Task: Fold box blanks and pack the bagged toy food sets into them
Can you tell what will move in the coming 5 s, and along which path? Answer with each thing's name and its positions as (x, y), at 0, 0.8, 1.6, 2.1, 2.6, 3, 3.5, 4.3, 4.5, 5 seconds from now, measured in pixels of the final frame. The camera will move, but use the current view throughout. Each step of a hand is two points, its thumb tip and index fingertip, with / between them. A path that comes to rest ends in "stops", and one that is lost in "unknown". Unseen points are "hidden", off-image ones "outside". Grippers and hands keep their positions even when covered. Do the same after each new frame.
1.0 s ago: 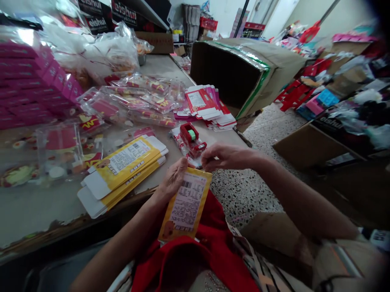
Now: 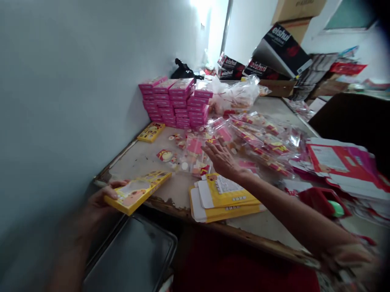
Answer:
yellow toy food box: (262, 257) (142, 174) (230, 203) (220, 201) (270, 248) outside outside (356, 286) (361, 289) outside
clear bag of toy food: (193, 153) (206, 128) (242, 152) (225, 160) hidden hidden hidden hidden hidden hidden
right hand: (216, 160)/(203, 150) (204, 131)/(206, 148) (231, 175)/(231, 186) (261, 154)/(249, 158) (234, 190)/(228, 181) (276, 238)/(270, 212) (292, 243)/(291, 257) (291, 233)/(283, 234) (296, 242)/(286, 236) (324, 259)/(311, 235)

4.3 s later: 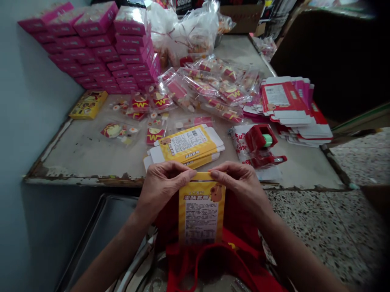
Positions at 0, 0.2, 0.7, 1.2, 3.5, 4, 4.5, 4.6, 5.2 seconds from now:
yellow toy food box: (201, 211) (203, 212) (205, 216) (208, 207) (79, 100) (76, 95) (80, 98) stops
yellow toy food box: (186, 143) (186, 143) (186, 143) (186, 143) (186, 143) (186, 143) (181, 138) (186, 135) (217, 140)
left hand: (196, 173)/(192, 175) (195, 177)/(193, 178) (205, 188)/(199, 183) (209, 175)/(207, 177) (38, 110)/(36, 101) (76, 117)/(76, 108) (189, 139)/(184, 131) (191, 134)/(187, 128) (204, 145)/(195, 150)
right hand: (211, 173)/(209, 176) (215, 179)/(212, 177) (236, 186)/(230, 169) (274, 148)/(274, 154) unknown

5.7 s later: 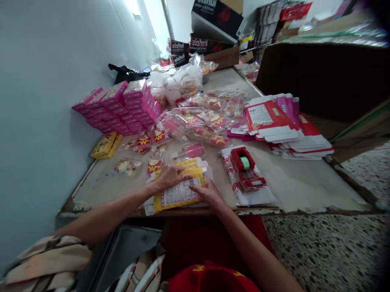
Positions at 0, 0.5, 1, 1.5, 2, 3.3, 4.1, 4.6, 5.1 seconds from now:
yellow toy food box: (179, 191) (192, 204) (197, 239) (197, 235) (197, 229) (194, 221) (215, 234) (215, 244) (150, 227)
left hand: (191, 175)/(182, 176) (181, 184)/(180, 178) (177, 195)/(181, 194) (182, 191)/(186, 193) (188, 180)/(187, 185) (191, 188)/(192, 189) (227, 187)/(228, 197) (246, 227)/(234, 206) (109, 261)/(129, 215)
right hand: (186, 183)/(187, 177) (200, 186)/(213, 160) (202, 189)/(198, 189) (199, 195)/(200, 195) (197, 184)/(201, 185) (245, 174)/(252, 177) (273, 209)/(277, 215) (244, 211)/(250, 213) unknown

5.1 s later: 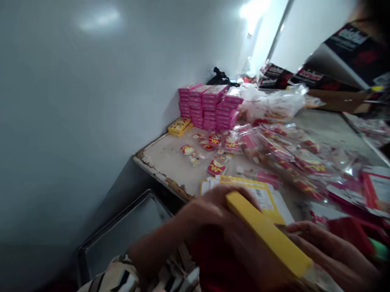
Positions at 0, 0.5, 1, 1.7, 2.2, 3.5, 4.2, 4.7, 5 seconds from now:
yellow toy food box: (265, 239) (152, 160) (155, 159) (167, 156) (183, 166) (190, 169) (196, 168) (182, 155) (179, 157)
clear bag of toy food: (191, 153) (191, 153) (194, 159) (200, 176) (214, 191) (231, 187) (223, 168) (184, 150) hidden
left hand: (251, 248)/(251, 212) (143, 169)/(141, 169) (169, 161)/(159, 144) (174, 170)/(174, 142) (180, 182)/(193, 156) (190, 182)/(197, 156) (196, 179)/(202, 156) (189, 165)/(189, 155) (174, 153)/(164, 143)

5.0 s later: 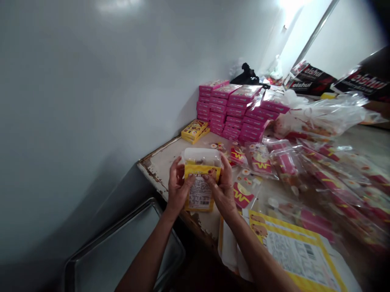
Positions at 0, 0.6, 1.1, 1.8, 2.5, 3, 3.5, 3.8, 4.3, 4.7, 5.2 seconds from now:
yellow toy food box: (200, 183) (205, 190) (211, 205) (215, 211) (218, 219) (227, 217) hidden hidden hidden hidden hidden
left hand: (193, 177)/(180, 159) (197, 189)/(192, 176) (193, 182)/(193, 185) (196, 187)/(196, 183) (200, 181)/(200, 176) (207, 188)/(199, 178) unknown
right hand: (207, 175)/(220, 155) (211, 184)/(212, 176) (216, 184)/(217, 194) (221, 187)/(211, 177) (217, 183)/(211, 178) (219, 191)/(213, 176) unknown

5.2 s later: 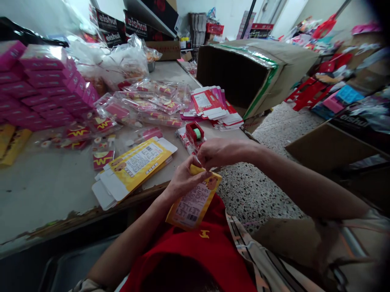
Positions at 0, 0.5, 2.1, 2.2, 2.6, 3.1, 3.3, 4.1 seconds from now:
yellow toy food box: (195, 198) (140, 216) hidden outside outside stops
yellow toy food box: (136, 165) (136, 165) (136, 165) (136, 165) (138, 163) (126, 154) (138, 153) (155, 173)
left hand: (211, 172)/(201, 168) (151, 237)/(148, 185) unknown
right hand: (207, 167)/(208, 169) (188, 171)/(194, 173) (159, 168)/(155, 166) (157, 163)/(155, 161) (148, 161)/(155, 145) (143, 150)/(158, 136) (144, 154)/(152, 152) (168, 169)/(171, 170)

